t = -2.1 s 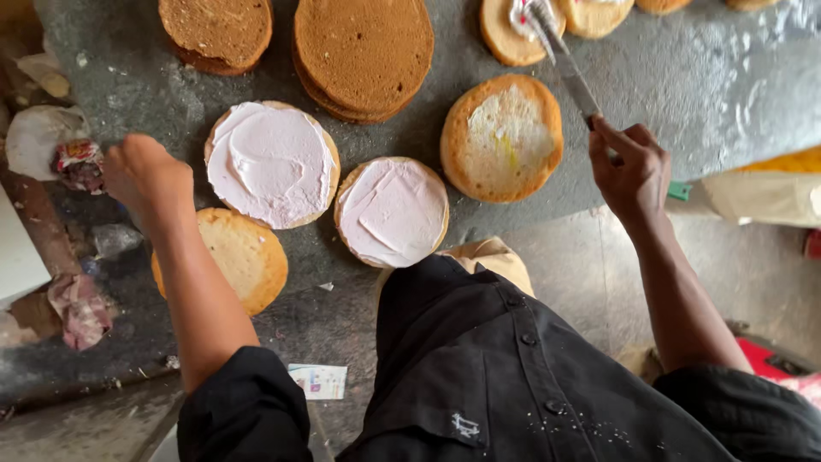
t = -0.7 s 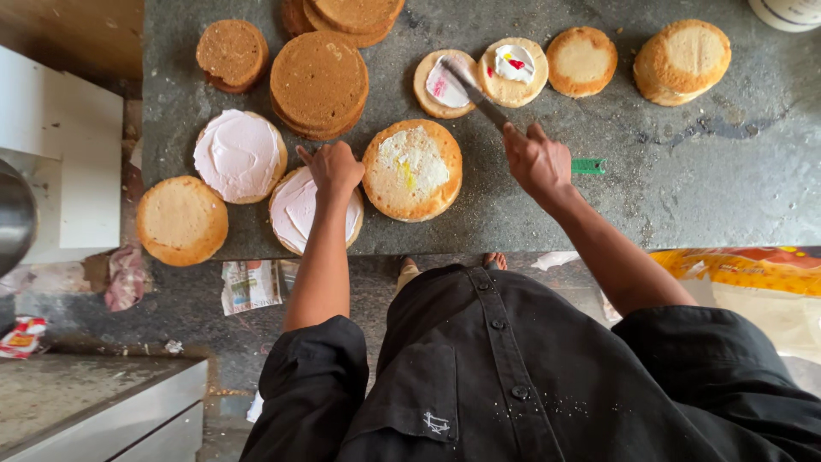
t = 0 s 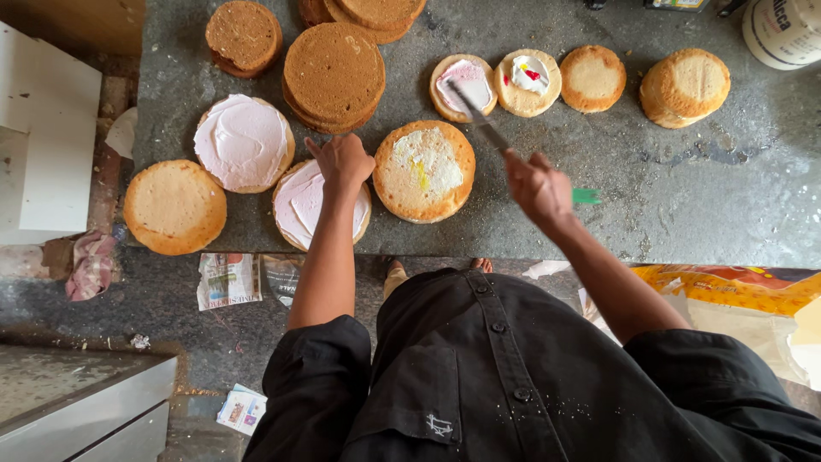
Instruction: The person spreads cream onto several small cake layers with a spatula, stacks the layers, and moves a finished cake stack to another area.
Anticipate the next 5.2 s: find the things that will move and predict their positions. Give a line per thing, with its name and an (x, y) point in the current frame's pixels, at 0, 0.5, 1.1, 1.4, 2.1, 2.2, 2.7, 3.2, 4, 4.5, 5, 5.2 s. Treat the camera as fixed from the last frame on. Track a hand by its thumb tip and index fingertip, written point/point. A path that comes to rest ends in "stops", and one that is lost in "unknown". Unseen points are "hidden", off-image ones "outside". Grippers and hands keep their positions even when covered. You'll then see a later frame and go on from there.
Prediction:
long metal icing spatula: (490, 131) (500, 128) (501, 145) (500, 119) (498, 120) (502, 120) (487, 134) (556, 145) (616, 190) (611, 184) (604, 186) (592, 175)
left hand: (359, 159)/(358, 162) (359, 160)/(358, 160) (363, 156)/(358, 155) (360, 155)/(356, 150) (362, 156)/(357, 155) (363, 154)/(356, 152) (363, 154)/(357, 151) (466, 100)/(461, 77) (487, 108)/(469, 85) (490, 114)/(476, 85) (473, 90)/(475, 82) (459, 65)/(458, 63)
right hand: (510, 156)/(511, 152) (515, 156)/(515, 148) (523, 182)/(519, 174) (516, 148)/(509, 152) (508, 149)/(498, 151) (515, 152)/(514, 144) (506, 163)/(505, 156) (564, 193)/(569, 179) (609, 243)/(621, 227) (607, 238)/(618, 222) (603, 236)/(612, 219) (594, 225)/(602, 209)

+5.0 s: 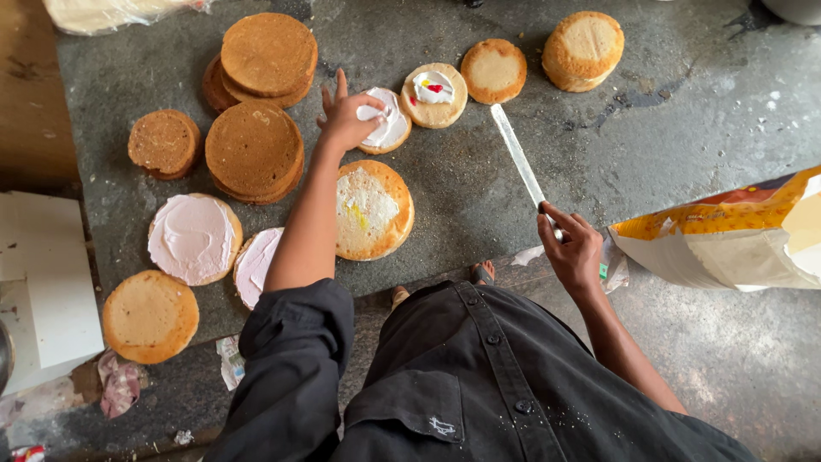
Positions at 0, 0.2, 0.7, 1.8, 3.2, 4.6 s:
long metal icing spatula: (526, 173) (510, 167) (452, 141) (503, 162) (395, 150) (463, 125)
left hand: (382, 122)/(382, 114) (352, 109)/(353, 107) (314, 192)/(309, 172) (346, 97)/(346, 100) (310, 200)/(302, 199) (316, 201)/(309, 207)
right hand: (541, 220)/(545, 202) (529, 214)/(532, 196) (483, 174)/(479, 161) (528, 206)/(528, 188) (426, 173)/(424, 166) (484, 158)/(483, 148)

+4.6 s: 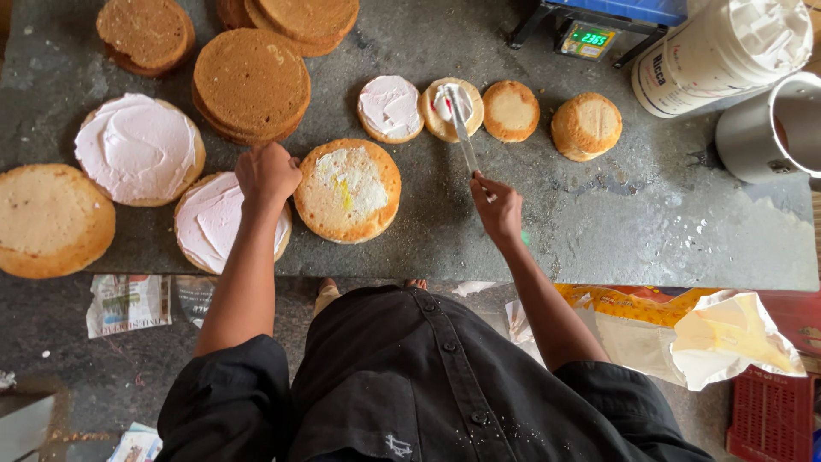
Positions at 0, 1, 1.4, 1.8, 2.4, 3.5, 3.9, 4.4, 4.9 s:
long metal icing spatula: (467, 148) (469, 144) (468, 146) (491, 197) (497, 190) (469, 151) (472, 148) (478, 162) (476, 154)
small cake layer with pink cream: (391, 109) (391, 109) (391, 109) (394, 110) (385, 102) (366, 103) stops
left hand: (295, 162)/(285, 165) (291, 160)/(285, 165) (353, 107)/(335, 91) (388, 77)/(367, 90) (367, 48)/(380, 69) (317, 146)/(292, 157) (316, 147)/(295, 171) (317, 146)/(300, 176) (318, 148)/(300, 178)
right hand: (475, 184)/(476, 176) (485, 180)/(484, 184) (475, 186)/(480, 177) (494, 229)/(493, 221) (500, 230)/(500, 221) (476, 185)/(475, 178) (486, 184)/(486, 173) (484, 195)/(482, 191) (485, 193)/(486, 185)

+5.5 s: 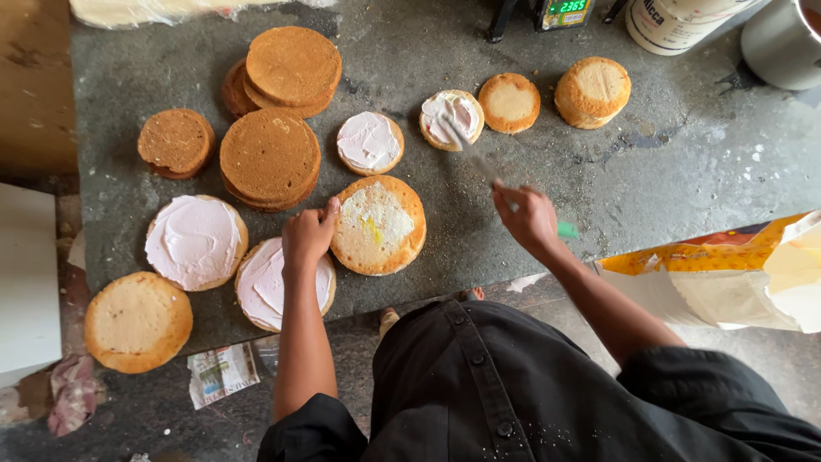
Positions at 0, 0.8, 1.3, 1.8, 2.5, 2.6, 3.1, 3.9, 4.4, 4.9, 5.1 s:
long metal icing spatula: (477, 159) (484, 144) (496, 153) (506, 153) (495, 139) (474, 156) (491, 154) stops
right hand: (498, 193)/(496, 186) (506, 173)/(504, 169) (506, 175)/(503, 169) (523, 181)/(520, 178) (514, 178)/(516, 166) (504, 183)/(505, 175) (510, 187)/(511, 177) (510, 199)/(511, 188) (510, 192)/(513, 180) stops

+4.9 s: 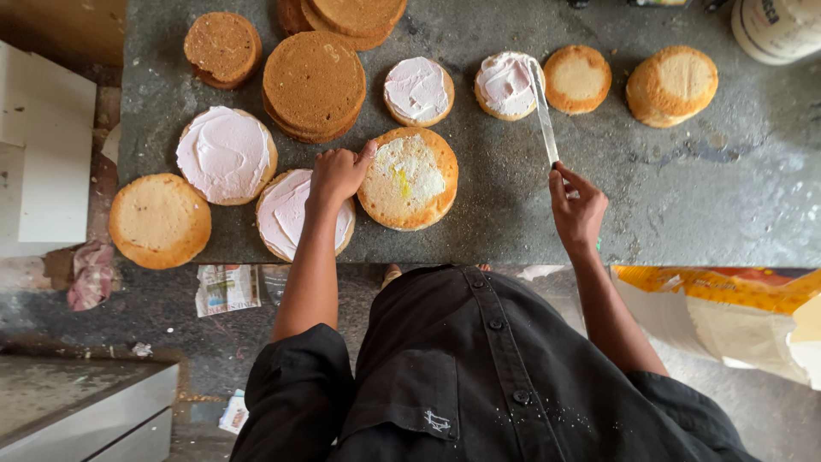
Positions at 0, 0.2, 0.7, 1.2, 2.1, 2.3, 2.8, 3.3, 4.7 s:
long metal icing spatula: (546, 130) (549, 134) (552, 141) (576, 118) (535, 94) (518, 123) (522, 128) (542, 129) (596, 144)
right hand: (554, 174)/(559, 162) (554, 174)/(560, 163) (555, 182)/(561, 170) (578, 164)/(587, 152) (543, 130)/(548, 119) (527, 160)/(531, 148) (527, 168)/(530, 154) (546, 165)/(552, 155) (591, 186)/(600, 175)

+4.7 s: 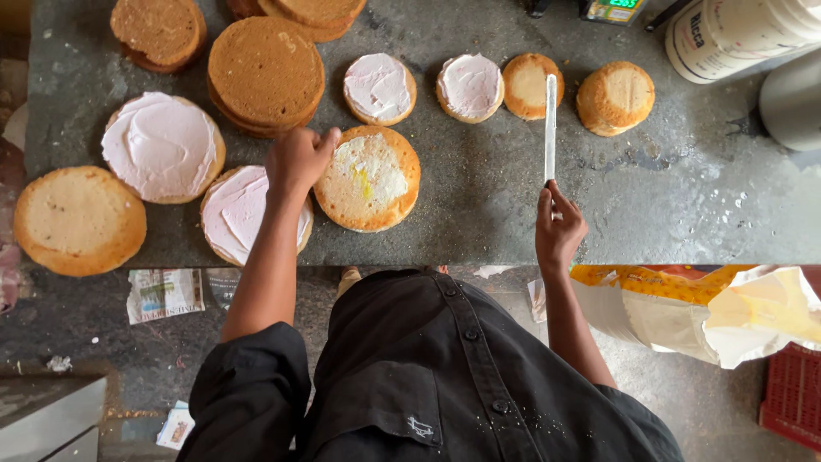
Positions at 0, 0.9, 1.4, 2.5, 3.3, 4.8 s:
long metal icing spatula: (550, 151) (441, 146) (437, 147) (587, 242) (525, 203) (623, 255)
small cake layer with whitish-pink cream: (470, 87) (470, 87) (470, 87) (479, 89) (382, 82) (364, 83)
left hand: (333, 131)/(316, 163) (370, 115)/(367, 110) (308, 158)/(308, 150) (481, 41)/(457, 68) (340, 27)/(370, 45) (535, 77)/(511, 74)
right hand: (545, 191)/(553, 181) (464, 182)/(463, 165) (465, 177)/(461, 167) (573, 279)/(582, 269) (528, 250)/(536, 236) (611, 296)/(618, 285)

